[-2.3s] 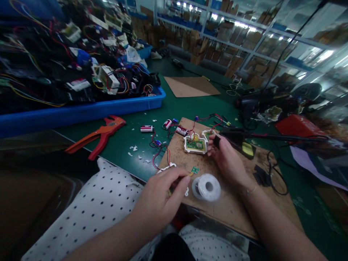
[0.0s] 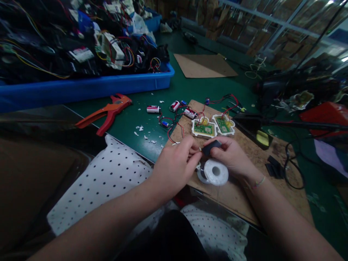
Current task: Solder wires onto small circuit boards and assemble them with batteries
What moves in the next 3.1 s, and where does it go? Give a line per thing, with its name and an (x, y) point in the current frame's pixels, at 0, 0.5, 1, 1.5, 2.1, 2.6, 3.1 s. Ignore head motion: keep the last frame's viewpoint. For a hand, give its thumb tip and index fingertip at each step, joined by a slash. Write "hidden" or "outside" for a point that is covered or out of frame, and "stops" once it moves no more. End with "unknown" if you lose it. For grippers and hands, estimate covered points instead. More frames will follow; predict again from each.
white plastic module with green circuit board and wires: (195, 162) (191, 158) (198, 155) (196, 163) (187, 135) outside outside
white and red battery with leads: (153, 109) (153, 109) (153, 109) (153, 109) (163, 125) (171, 138) (256, 148)
left hand: (199, 154)/(198, 153) (199, 156)/(203, 142) (210, 153)/(209, 135) (202, 151)/(204, 151) (182, 76)/(186, 94) unknown
right hand: (208, 149)/(203, 145) (203, 155)/(199, 151) (216, 140)/(204, 139) (216, 139)/(213, 140) (214, 136)/(216, 115) (159, 60)/(162, 89) (325, 102)/(304, 124)

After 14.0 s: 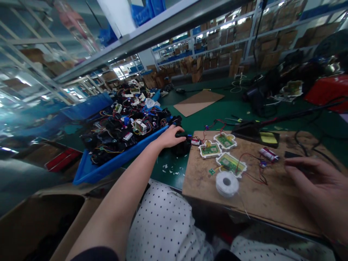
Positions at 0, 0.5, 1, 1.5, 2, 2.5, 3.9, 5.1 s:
black plastic housing: (181, 147) (194, 156) (189, 166) (195, 178) (189, 173) (192, 169) hidden (188, 166)
black plastic housing: (177, 130) (182, 144) stops
left hand: (185, 136)/(182, 132) (191, 173)/(187, 179) (190, 188)/(189, 192) (191, 199)/(184, 207) (188, 189)/(184, 197) (181, 182)/(181, 183) (224, 158)/(222, 159) (197, 150)/(199, 139)
right hand: (286, 169)/(286, 163) (239, 172)/(238, 163) (188, 169)/(193, 171) (198, 163)/(206, 161) (271, 130)/(286, 122) (274, 137)/(283, 132) (270, 142)/(280, 135) (229, 168)/(226, 163)

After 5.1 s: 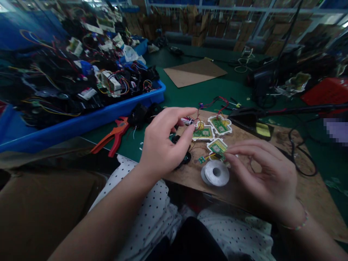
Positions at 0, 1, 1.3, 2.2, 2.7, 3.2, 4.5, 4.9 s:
black and red soldering iron: (280, 112) (280, 112) (280, 112) (280, 112) (280, 112) (287, 112) (278, 176) (275, 176)
left hand: (193, 131)/(199, 117) (196, 162)/(196, 165) (200, 171)/(201, 172) (207, 176)/(206, 177) stops
right hand: (228, 160)/(228, 155) (217, 159)/(214, 155) (222, 163)/(223, 163) (216, 165)/(222, 163) (300, 118)/(304, 123) (264, 108)/(266, 109) (265, 161)/(266, 172) (257, 159)/(259, 172)

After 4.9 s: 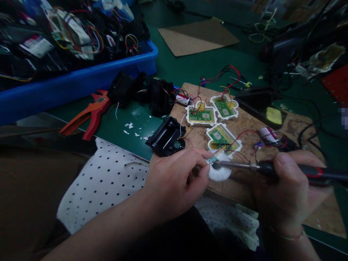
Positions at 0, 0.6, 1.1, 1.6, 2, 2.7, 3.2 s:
black and red soldering iron: (285, 171) (283, 171) (288, 176) (293, 181) (278, 172) (285, 172) (284, 171)
left hand: (203, 168)/(203, 170) (204, 168)/(204, 171) (202, 169)/(203, 172) (206, 169)/(204, 172) (207, 166)/(207, 167) (214, 130)/(211, 130) (213, 123)/(211, 125)

